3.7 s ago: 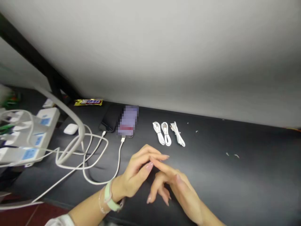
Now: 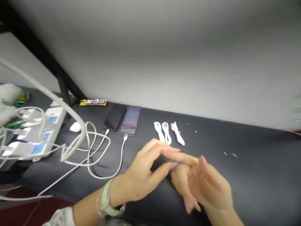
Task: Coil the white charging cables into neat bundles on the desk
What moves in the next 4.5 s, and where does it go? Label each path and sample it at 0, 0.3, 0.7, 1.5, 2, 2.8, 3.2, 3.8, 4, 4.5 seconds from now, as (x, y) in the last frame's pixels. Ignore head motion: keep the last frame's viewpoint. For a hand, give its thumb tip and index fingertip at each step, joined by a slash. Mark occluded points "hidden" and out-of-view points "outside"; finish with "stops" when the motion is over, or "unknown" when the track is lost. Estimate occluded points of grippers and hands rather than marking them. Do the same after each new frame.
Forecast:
white charging cable: (166, 133) (166, 133) (166, 135) (170, 138) (159, 140) (166, 147) (162, 149) (166, 148) (166, 148) (165, 145)
white charging cable: (159, 131) (159, 129) (153, 127) stops
black twist tie: (166, 134) (166, 134) (167, 137) (170, 140) (159, 143) (165, 150) (162, 150) (166, 147) (167, 147) hidden
left hand: (170, 164)/(178, 152) (166, 154)/(172, 143) (157, 147)/(162, 139) (147, 134)/(148, 136) (163, 147)/(165, 143) (166, 154)/(166, 149) (161, 151)/(161, 152) (165, 154)/(167, 147) (165, 156)/(167, 151) (161, 145)/(163, 154)
right hand: (192, 152)/(161, 152) (172, 143)/(171, 134) (170, 147)/(169, 145) (169, 148)/(170, 151) (167, 147)/(165, 151) (165, 151)/(166, 154) (169, 154)/(160, 153) (171, 151)/(169, 153) (173, 153)/(169, 149) (178, 144)/(175, 143)

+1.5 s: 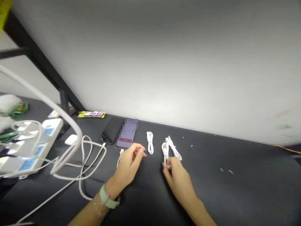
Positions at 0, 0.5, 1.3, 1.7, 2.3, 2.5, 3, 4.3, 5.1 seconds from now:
white charging cable: (166, 154) (155, 157) (162, 164) (157, 166) (162, 166) (162, 165) (160, 163) (159, 165) (162, 172)
black twist tie: (166, 156) (155, 159) (161, 167) (158, 167) (162, 164) (163, 164) hidden (159, 150) hidden
left hand: (143, 149)/(145, 151) (159, 163)/(162, 158) (162, 171)/(162, 166) (157, 167)/(157, 168) (161, 171)/(164, 163) (161, 173)/(163, 167) (157, 161)/(160, 171) (155, 166)/(162, 154) (133, 152)/(139, 151)
right hand: (165, 164)/(166, 167) (163, 163)/(161, 168) (161, 168)/(162, 171) (165, 171)/(156, 170) (167, 168)/(165, 170) (169, 170)/(165, 166) (174, 159)/(172, 158) (163, 172)/(158, 172) (191, 168)/(196, 177)

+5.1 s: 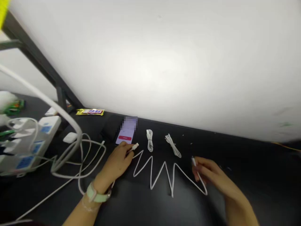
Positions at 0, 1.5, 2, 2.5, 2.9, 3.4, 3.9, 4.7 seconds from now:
white charging cable: (162, 171) (153, 169) (153, 159) (154, 159) (147, 154) (150, 156) (153, 161) (154, 161)
left hand: (132, 150)/(139, 149) (157, 186)/(160, 171) (158, 161)/(156, 167) (157, 164)/(158, 165) (151, 158)/(151, 156) (152, 159)/(154, 158) (157, 165)/(154, 166) (151, 156)/(154, 167)
right hand: (191, 165)/(196, 175) (154, 169)/(152, 171) (160, 155)/(159, 148) (159, 157)/(159, 152) (159, 157)/(158, 156) (165, 156)/(165, 157) (155, 169)/(155, 172) (152, 168)/(158, 156)

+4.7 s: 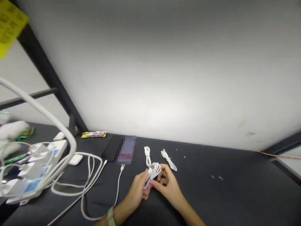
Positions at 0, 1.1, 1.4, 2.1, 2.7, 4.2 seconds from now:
left hand: (149, 169)/(153, 181) (150, 171)/(154, 165) (148, 172)/(158, 173) (148, 168)/(159, 166) (149, 171)/(156, 168) (149, 172)/(156, 167)
right hand: (151, 181)/(155, 170) (153, 181)/(151, 182) (153, 180)/(156, 186) (153, 178)/(150, 178) (154, 179)/(154, 182) (156, 179)/(154, 187)

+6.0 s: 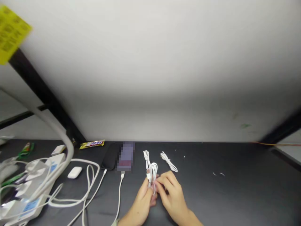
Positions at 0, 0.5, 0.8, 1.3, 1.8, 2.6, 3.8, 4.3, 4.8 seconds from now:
right hand: (158, 183)/(155, 185) (156, 185)/(154, 191) (156, 186)/(154, 192) (154, 187)/(153, 195) (154, 183)/(151, 171) (154, 181)/(151, 185) (154, 182)/(154, 188) (156, 182)/(155, 191) (155, 184)/(154, 187)

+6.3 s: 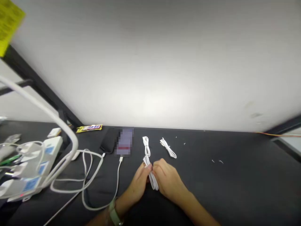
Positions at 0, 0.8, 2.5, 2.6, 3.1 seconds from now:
white charging cable: (151, 174) (152, 170) (151, 165) stops

